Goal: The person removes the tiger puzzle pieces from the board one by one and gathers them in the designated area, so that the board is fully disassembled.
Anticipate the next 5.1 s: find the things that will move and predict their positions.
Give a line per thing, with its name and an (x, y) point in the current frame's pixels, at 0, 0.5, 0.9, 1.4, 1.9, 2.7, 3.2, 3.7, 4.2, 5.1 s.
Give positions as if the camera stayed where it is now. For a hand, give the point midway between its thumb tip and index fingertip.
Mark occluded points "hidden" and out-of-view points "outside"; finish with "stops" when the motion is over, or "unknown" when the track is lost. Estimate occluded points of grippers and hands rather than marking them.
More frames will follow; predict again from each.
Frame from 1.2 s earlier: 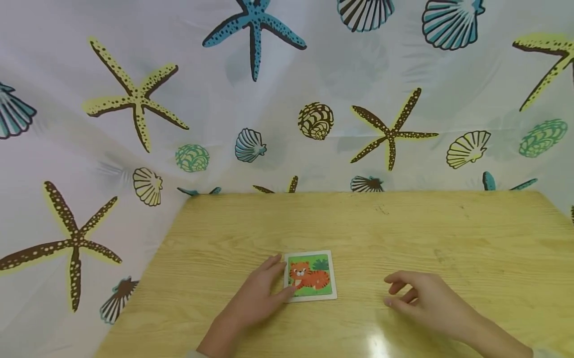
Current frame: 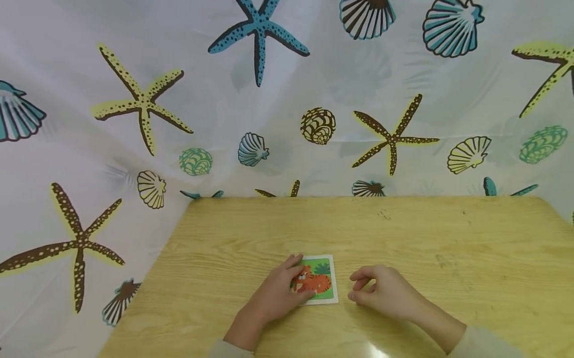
right hand: (328, 279) (317, 272) (312, 263) (307, 259) (305, 262) stops

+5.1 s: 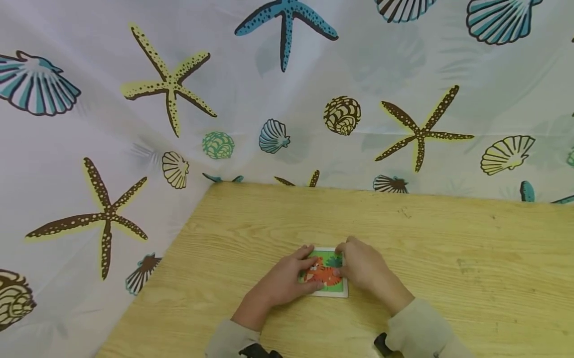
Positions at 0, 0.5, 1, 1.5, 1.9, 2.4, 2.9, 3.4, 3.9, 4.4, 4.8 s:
green puzzle piece with teal leaves: (335, 260) (334, 259) (334, 259) (334, 260) (335, 259) (341, 247) (348, 249) (355, 252) (359, 256) stops
right hand: (315, 254) (315, 255) (315, 255) (314, 249) (316, 244) (323, 236) (326, 240) (336, 242) (339, 246) stops

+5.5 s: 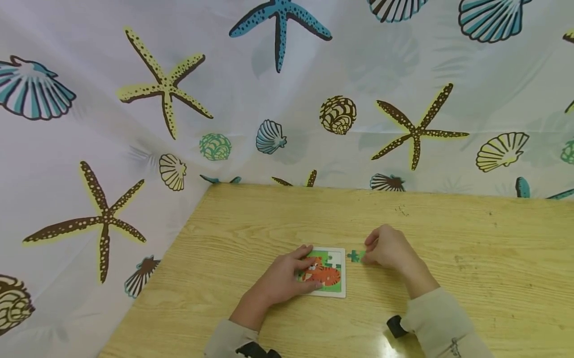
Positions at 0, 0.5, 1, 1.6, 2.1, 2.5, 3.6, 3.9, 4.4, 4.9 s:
right hand: (341, 246) (340, 244) (333, 246) (325, 252) (319, 259) (318, 263) (319, 263) (318, 262) (319, 258) (318, 256)

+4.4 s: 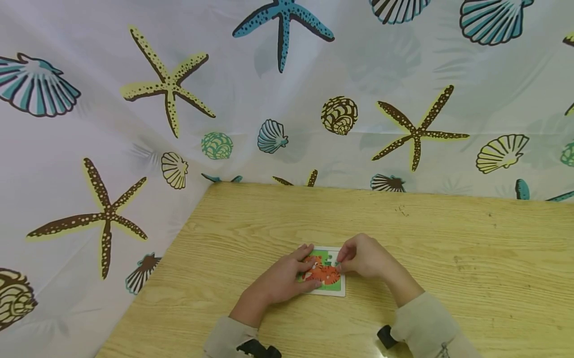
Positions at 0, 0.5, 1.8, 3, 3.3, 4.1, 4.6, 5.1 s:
orange tiger-back puzzle piece: (332, 270) (333, 268) (332, 269) (334, 265) (337, 262) (346, 259) (354, 257) (361, 256)
right hand: (319, 257) (319, 256) (317, 256) (319, 252) (321, 250) (329, 248) (337, 245) (343, 244)

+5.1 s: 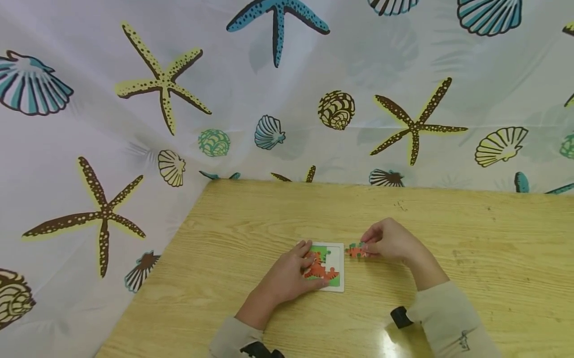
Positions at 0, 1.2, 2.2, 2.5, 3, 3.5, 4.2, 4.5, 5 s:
orange tiger-back puzzle piece: (359, 252) (375, 250) (378, 250) (377, 250) (378, 250) (377, 252) (377, 252) hidden hidden
right hand: (341, 240) (357, 238) (361, 241) (361, 241) (359, 241) (357, 237) (348, 240) (342, 244) (338, 245)

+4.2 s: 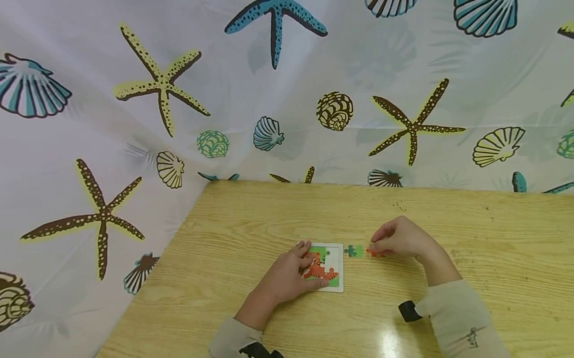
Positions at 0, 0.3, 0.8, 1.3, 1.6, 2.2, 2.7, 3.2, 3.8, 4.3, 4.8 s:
right hand: (347, 240) (341, 244) (337, 246) (334, 248) (331, 249) (327, 253) (322, 259) (319, 265) (318, 267) (317, 266) (318, 260)

